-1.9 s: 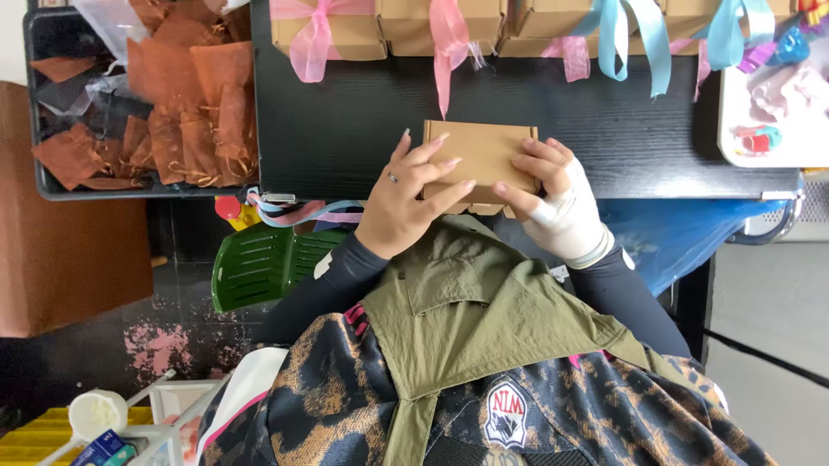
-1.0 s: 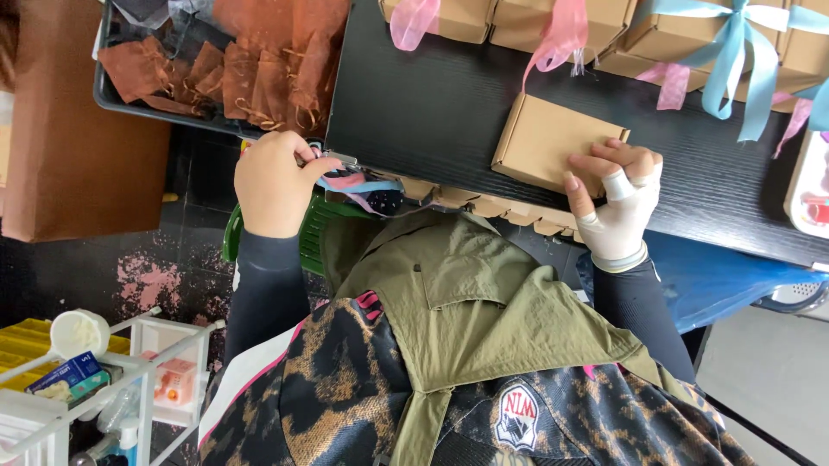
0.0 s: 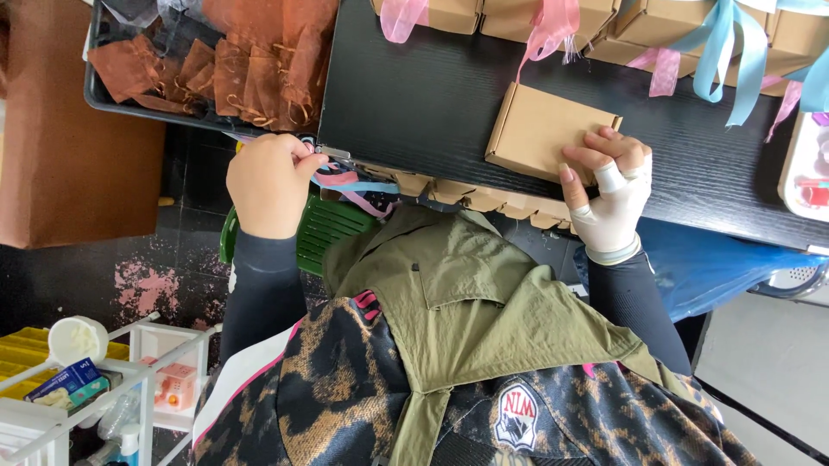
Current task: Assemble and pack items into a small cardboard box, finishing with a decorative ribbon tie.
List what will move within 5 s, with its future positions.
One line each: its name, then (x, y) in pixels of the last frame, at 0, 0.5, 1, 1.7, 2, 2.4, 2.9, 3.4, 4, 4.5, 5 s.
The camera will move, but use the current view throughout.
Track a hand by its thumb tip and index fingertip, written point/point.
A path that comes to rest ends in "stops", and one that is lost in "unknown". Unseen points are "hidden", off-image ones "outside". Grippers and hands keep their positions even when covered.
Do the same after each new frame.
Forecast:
light blue satin ribbon: (352, 186) (352, 186) (326, 169) (316, 165) (310, 164) (316, 166) (335, 175) (300, 162) (389, 183) (519, 234) (620, 210)
left hand: (324, 158)/(306, 157) (308, 148)/(300, 152) (302, 122)/(292, 130) (291, 130)/(280, 126) (313, 140)/(290, 130) (308, 140)/(306, 132) (319, 154)/(308, 144) (289, 161)/(264, 131) (355, 160)/(361, 143) (526, 228)/(525, 214) (464, 206)/(453, 194)
right hand: (560, 168)/(571, 153) (559, 167)/(570, 152) (557, 167)/(567, 152) (560, 163)/(569, 152) (559, 165)/(568, 151) (557, 167)/(566, 153) (558, 167)/(567, 154) (559, 166)/(569, 153) (570, 170)/(596, 146) (536, 247)/(533, 243) outside/(801, 252)

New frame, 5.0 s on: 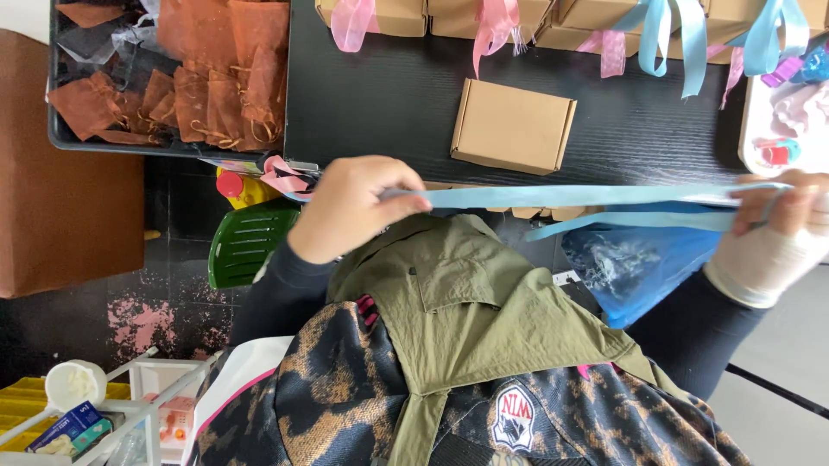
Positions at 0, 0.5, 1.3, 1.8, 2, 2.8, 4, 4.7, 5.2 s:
small brown cardboard box: (513, 127) (513, 127) (513, 127) (501, 137) (507, 144) (495, 193) (497, 155) stops
light blue satin ribbon: (583, 195) (493, 169) (420, 201) (429, 178) (442, 184) hidden (556, 161) (550, 155) (585, 153)
left hand: (430, 207)/(419, 196) (290, 131)/(287, 129) (323, 209)/(352, 176) (404, 180)/(407, 120) (425, 180)/(420, 121) (475, 189)/(474, 108) (499, 149)/(565, 91) (509, 231)/(560, 91) (511, 225)/(569, 143)
right hand: (800, 200)/(766, 218) (676, 182)/(703, 193) (621, 195)/(647, 139) (511, 194)/(548, 102) (515, 204)/(571, 113) (530, 201)/(506, 210) (522, 199)/(534, 136) (571, 157)/(566, 149) (633, 151)/(647, 123)

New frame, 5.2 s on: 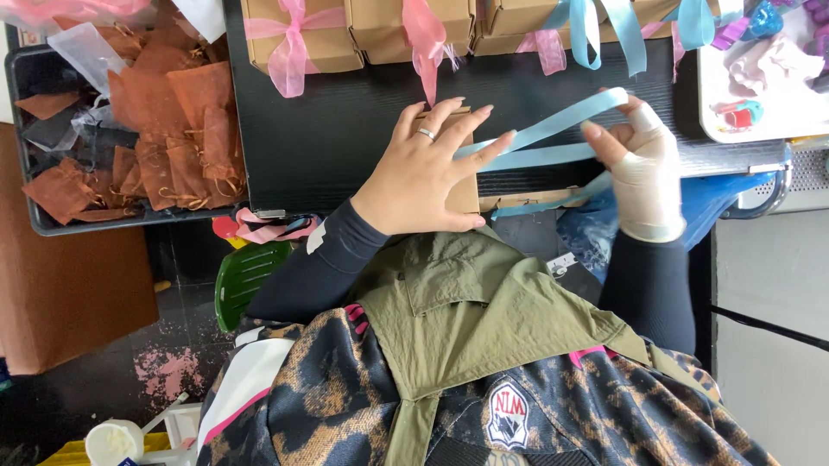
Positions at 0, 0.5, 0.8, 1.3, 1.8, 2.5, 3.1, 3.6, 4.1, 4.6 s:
small brown cardboard box: (447, 160) (451, 157) (456, 147) (471, 162) (478, 174) (488, 155) (491, 169) (491, 171) (510, 179) (508, 173)
light blue satin ribbon: (538, 140) (512, 156) (479, 160) (469, 182) (469, 178) (475, 163) (480, 175) (480, 177) (506, 191) (518, 181)
left hand: (480, 224)/(513, 136) (503, 203)/(492, 102) (504, 163)/(505, 99) (481, 151)/(461, 78) (477, 149)/(453, 78) (461, 154)/(455, 107) (451, 168)/(465, 117) (447, 172)/(464, 122) (452, 174)/(461, 130) (445, 209)/(443, 210)
right hand: (587, 128)/(598, 97) (582, 195)/(576, 155) (435, 272)/(394, 281) (477, 113)/(491, 85) (472, 134)/(466, 102) (513, 172)/(537, 174) (522, 200)/(527, 216) (517, 199)/(513, 221) (551, 201)/(547, 223) (571, 188)/(554, 209)

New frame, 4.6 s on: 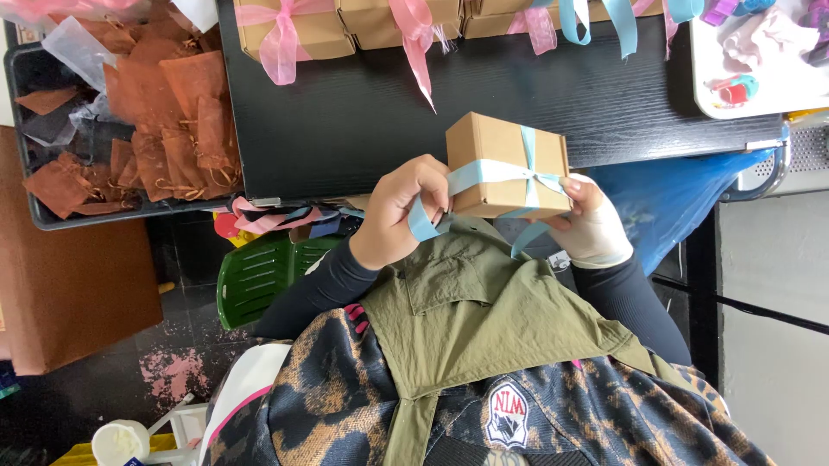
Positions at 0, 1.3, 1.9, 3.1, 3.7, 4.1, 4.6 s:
small brown cardboard box: (508, 166) (467, 148) (465, 153) (475, 147) stops
light blue satin ribbon: (518, 173) (460, 171) (463, 157) (465, 138) (471, 147) (473, 152) (474, 139)
left hand: (444, 203)/(441, 204) (439, 169)/(422, 125) (449, 165)/(398, 101) (373, 109)/(368, 69) (479, 165)/(458, 151) (480, 161)/(459, 160) (476, 145)/(461, 151)
right hand: (572, 180)/(555, 202) (508, 181)/(512, 175) (498, 144)/(521, 160) (521, 122)/(516, 146) (524, 126)/(512, 144) (527, 123)/(530, 141) (491, 190)/(494, 176)

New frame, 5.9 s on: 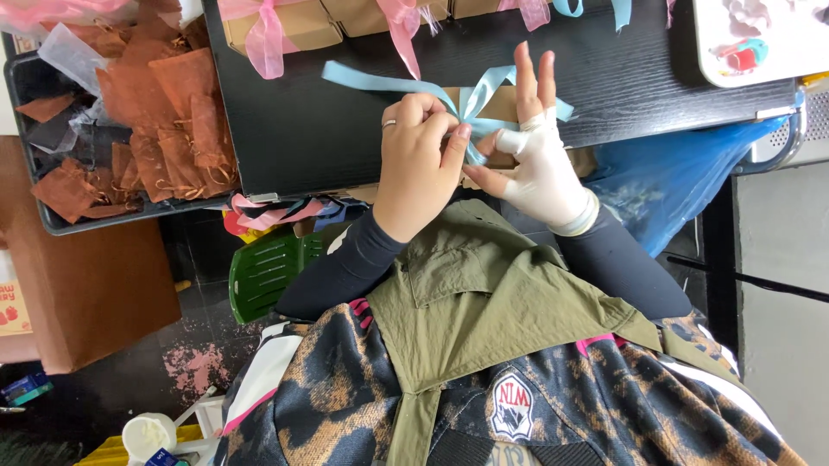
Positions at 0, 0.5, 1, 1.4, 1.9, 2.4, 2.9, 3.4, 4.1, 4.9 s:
small brown cardboard box: (469, 127) (475, 139) (456, 137) (463, 138) (472, 141) (468, 144) (471, 142) (471, 138) (474, 140) (460, 132)
light blue satin ribbon: (464, 120) (477, 145) (458, 141) (457, 140) (460, 143) (455, 149) (460, 139) (458, 136) (481, 147) (469, 145)
left hand: (466, 129)/(456, 132) (492, 148)/(456, 146) (475, 167)/(457, 99) (449, 175)/(413, 180) (411, 156)/(393, 175) (401, 184)/(402, 214) (445, 159)/(458, 128) (458, 144)/(441, 132) (468, 158)/(481, 128) (463, 145)/(467, 131)
right hand: (471, 172)/(488, 165) (559, 201)/(577, 202) (484, 154)/(518, 133) (476, 142)/(496, 108) (500, 125)/(506, 114) (499, 150)/(462, 142) (512, 149)/(474, 140) (504, 146)/(477, 134) (537, 108)/(536, 128) (488, 163)/(505, 156)

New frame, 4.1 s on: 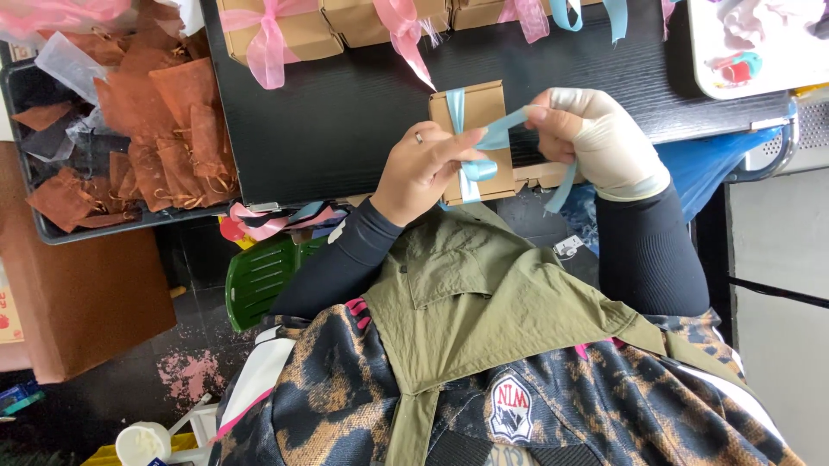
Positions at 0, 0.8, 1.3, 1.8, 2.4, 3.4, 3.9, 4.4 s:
small brown cardboard box: (473, 142) (455, 136) (465, 147) (464, 147) (466, 141) (283, 123) outside outside
light blue satin ribbon: (479, 149) (465, 148) (474, 149) (468, 155) (460, 152) (293, 114) outside outside
left hand: (467, 160)/(479, 130) (462, 147)/(466, 133) (473, 155)/(471, 142) (472, 159)/(459, 142) (404, 157)/(375, 141) (370, 142)/(279, 103) outside (381, 126)/(306, 78)
right hand: (535, 111)/(533, 130) (486, 165)/(503, 158) (484, 148)/(503, 126) (484, 154)/(495, 159) (536, 134)/(545, 145) (559, 120)/(541, 119) (561, 115)/(549, 118) (542, 176)/(538, 176)

